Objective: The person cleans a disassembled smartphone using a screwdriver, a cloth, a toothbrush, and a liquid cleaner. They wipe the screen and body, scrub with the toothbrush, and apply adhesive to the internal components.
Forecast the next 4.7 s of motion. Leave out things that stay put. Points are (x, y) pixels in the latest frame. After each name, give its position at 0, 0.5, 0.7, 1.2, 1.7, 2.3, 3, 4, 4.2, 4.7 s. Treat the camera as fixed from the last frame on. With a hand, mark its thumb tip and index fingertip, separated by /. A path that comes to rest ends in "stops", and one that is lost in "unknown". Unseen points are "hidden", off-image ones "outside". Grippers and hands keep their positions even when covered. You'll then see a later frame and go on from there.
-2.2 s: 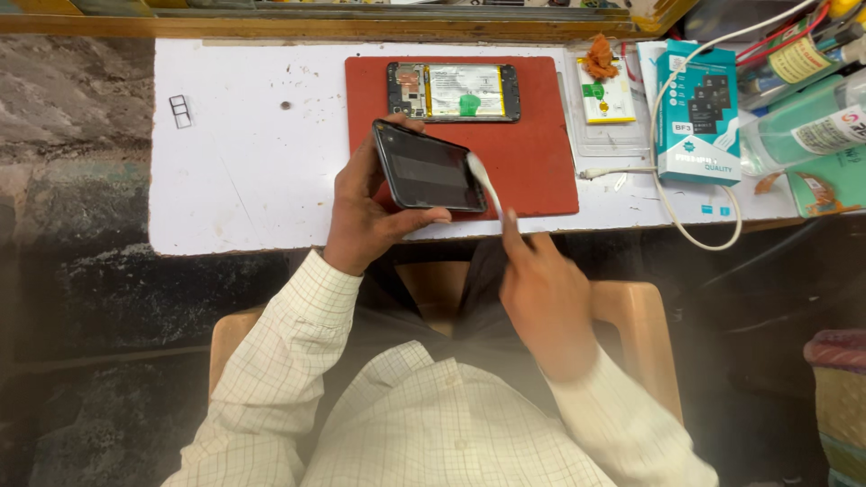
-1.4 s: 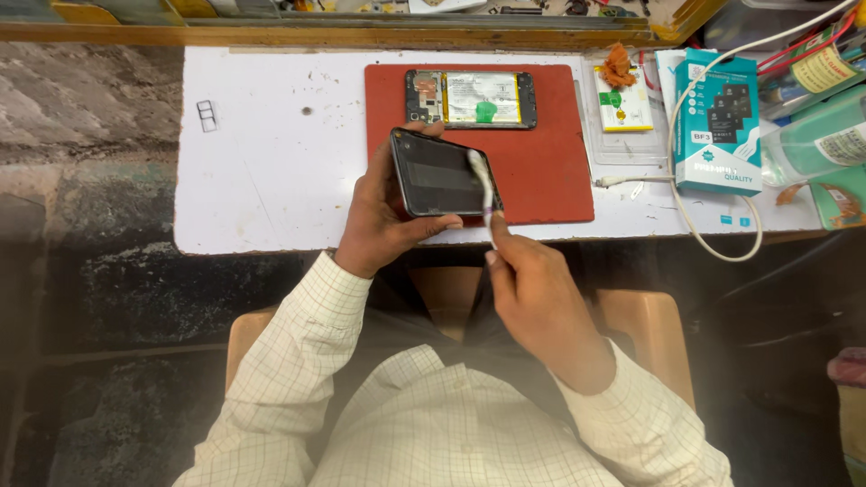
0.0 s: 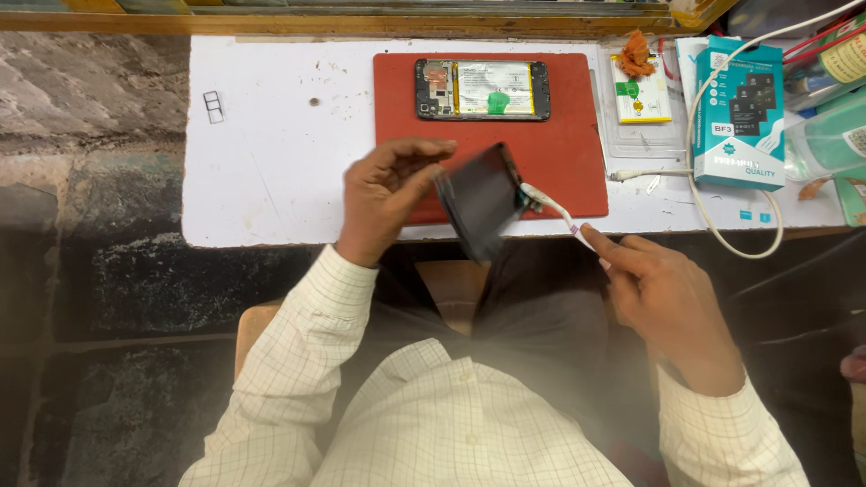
black phone back cover: (480, 199) (458, 241) (454, 238) (435, 189) (446, 182) (443, 182) (443, 194) (457, 168) stops
white and purple toothbrush: (576, 231) (529, 233) (527, 232) (525, 186) (537, 155) (550, 164) (526, 220) (519, 212) (523, 220) (537, 245)
left hand: (449, 186)/(445, 138) (461, 274)/(407, 206) (460, 313)/(385, 244) (401, 185)/(380, 149) (417, 176)/(377, 144) (412, 176)/(378, 163) (445, 242)/(388, 159) (483, 217)/(442, 115) stops
right hand: (603, 265)/(575, 225) (558, 274)/(541, 232) (544, 271)/(532, 229) (541, 224)/(523, 191) (559, 158)/(536, 147) (584, 182)/(559, 165) (540, 257)/(532, 219) (539, 268)/(527, 214) (546, 269)/(531, 222) (557, 280)/(540, 232)

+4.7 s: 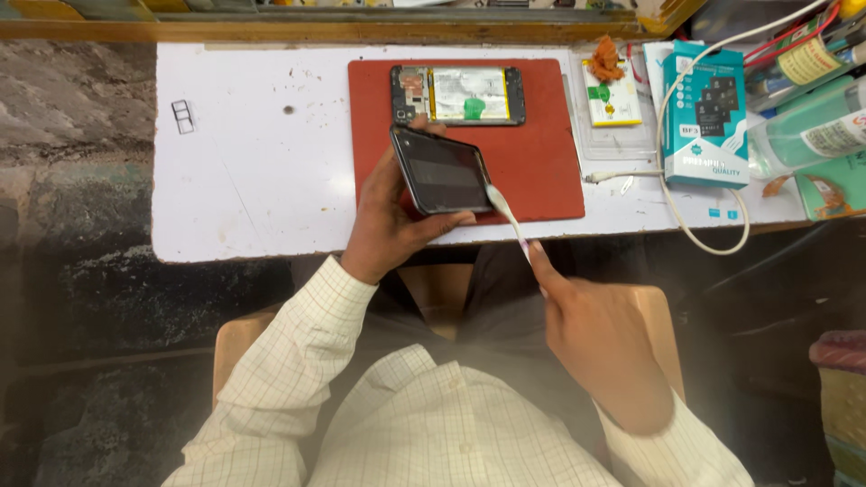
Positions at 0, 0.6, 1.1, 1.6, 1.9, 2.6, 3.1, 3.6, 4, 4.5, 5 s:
white and purple toothbrush: (525, 246) (514, 211) (503, 203) (508, 205) (515, 209) (529, 244) (519, 221) (509, 202) (513, 204) (504, 191) (499, 179)
right hand: (546, 281)/(528, 233) (538, 263)/(523, 213) (529, 249)/(513, 206) (529, 246)/(513, 204) (538, 257)/(521, 214) (546, 274)/(531, 230) (543, 271)/(527, 225) (532, 247)/(519, 201) (534, 252)/(523, 209) (526, 242)/(516, 193) (526, 226)/(515, 179)

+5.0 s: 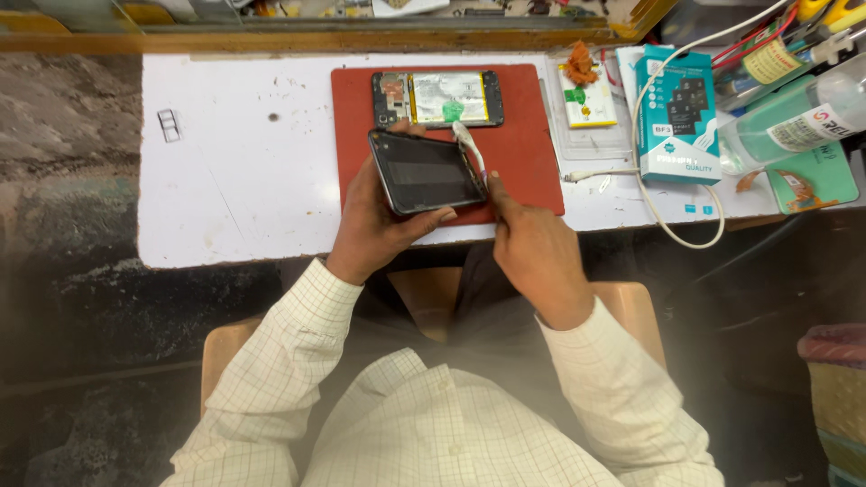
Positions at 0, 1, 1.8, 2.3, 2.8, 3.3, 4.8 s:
black phone back cover: (425, 172) (425, 138) (435, 169) (437, 168) (435, 175) (448, 150) (441, 154)
white and purple toothbrush: (484, 181) (708, 139) stops
slim metal tweezers: (548, 118) (548, 118) (548, 118) (556, 122) (582, 105) (572, 83) (486, 46)
left hand: (450, 216)/(409, 125) (403, 159)/(379, 110) (406, 159)/(378, 108) (407, 155)/(391, 116) (414, 136)/(407, 128) (434, 106)/(426, 75) (432, 99)/(439, 91)
right hand: (513, 226)/(501, 181) (570, 161)/(570, 134) (567, 152)/(579, 152) (568, 138)/(584, 138) (589, 125)/(586, 130) (551, 125)/(554, 113) (450, 84)/(450, 68)

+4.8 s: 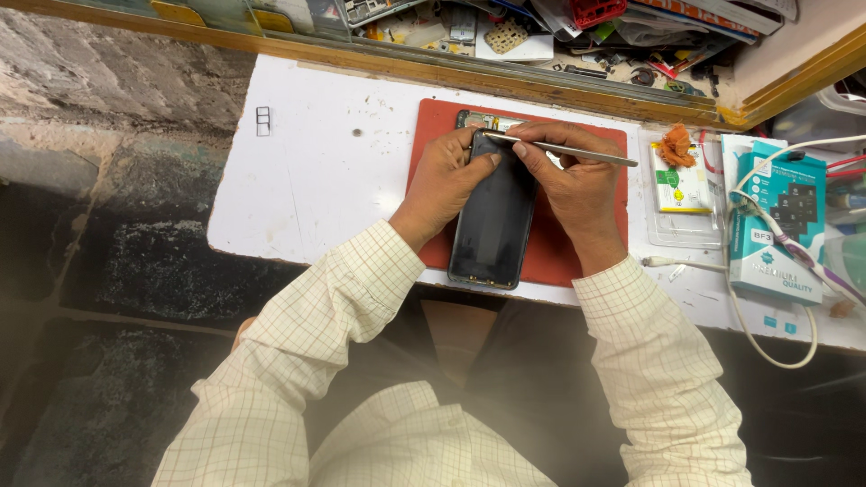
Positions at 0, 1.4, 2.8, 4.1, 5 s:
black phone back cover: (494, 211) (492, 208) (483, 205) (485, 186) (497, 232)
slim metal tweezers: (562, 149) (572, 144) (594, 148) (637, 141) (604, 275)
left hand: (498, 156)/(507, 150) (496, 155)/(505, 148) (493, 146)/(488, 130) (469, 127)/(471, 117) (480, 282)/(449, 237)
right hand: (519, 148)/(522, 133) (529, 140)/(535, 132) (545, 141)/(553, 134) (593, 127)/(589, 121) (573, 252)/(579, 239)

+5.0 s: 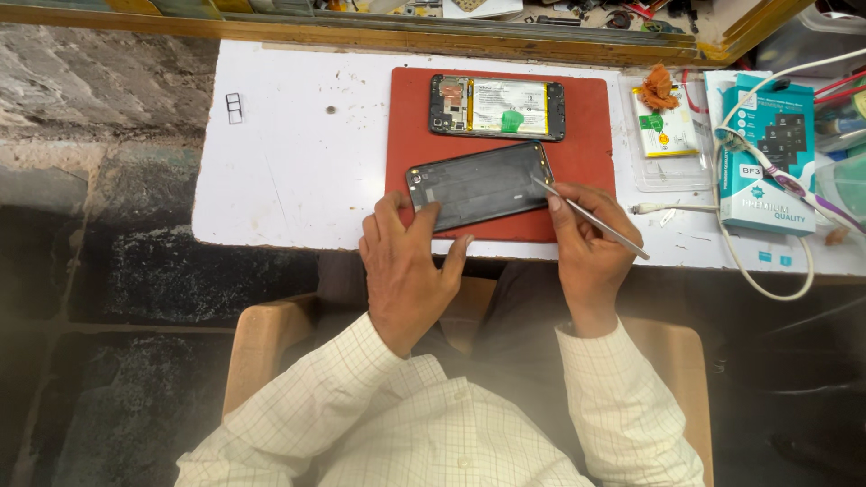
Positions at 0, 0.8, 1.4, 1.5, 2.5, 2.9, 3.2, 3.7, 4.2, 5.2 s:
slim metal tweezers: (590, 218) (582, 184) (586, 187) (601, 195) (584, 210) (599, 224) (590, 228) (596, 228) (593, 244) (485, 265)
left hand: (467, 240)/(431, 197) (452, 238)/(426, 180) (450, 237)/(425, 179) (440, 233)/(420, 173) (433, 228)/(419, 167) (432, 226)/(416, 163) (432, 226)/(417, 163) (431, 223)/(416, 160) (427, 215)/(414, 157) (425, 218)/(406, 145)
right hand: (559, 200)/(564, 187) (554, 165)/(557, 153) (555, 167)/(559, 155) (562, 176)/(567, 166) (555, 192)/(553, 178) (563, 202)/(564, 192) (558, 207)/(556, 199) (563, 211)/(562, 201) (562, 222)/(561, 211) (463, 237)/(463, 226)

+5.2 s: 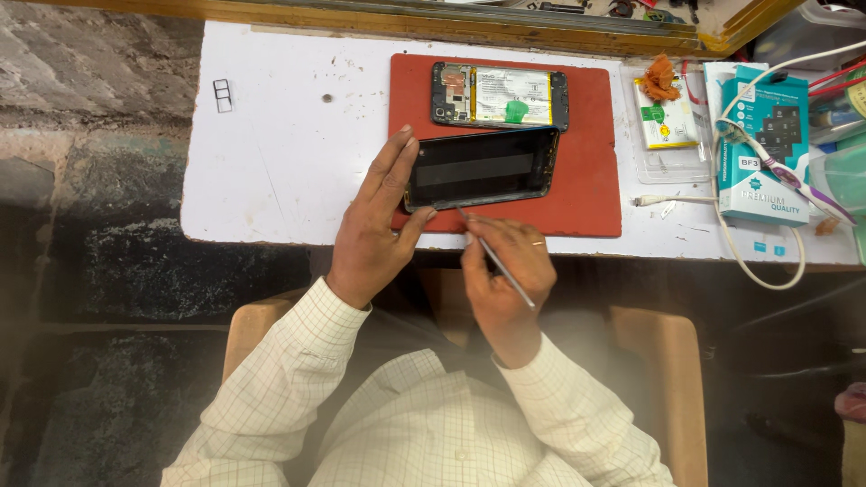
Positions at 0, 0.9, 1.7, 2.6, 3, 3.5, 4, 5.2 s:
black phone back cover: (480, 169) (476, 171) (470, 166) (473, 170) (475, 171) (476, 175) (470, 171) (453, 178)
slim metal tweezers: (498, 261) (608, 186) (453, 219) (597, 205) (589, 243) (460, 233) (671, 140) (670, 150)
left hand: (433, 214)/(416, 138) (432, 218)/(407, 136) (423, 214)/(391, 127) (432, 214)/(399, 131) (432, 214)/(396, 129) (428, 218)/(400, 131) (435, 219)/(396, 134) (396, 188)/(378, 133)
right hand: (474, 233)/(475, 222) (576, 166)/(580, 150) (418, 194)/(415, 183) (567, 179)/(566, 168) (557, 216)/(556, 205) (425, 220)/(422, 209) (640, 148)/(638, 175) (540, 150)/(521, 114)

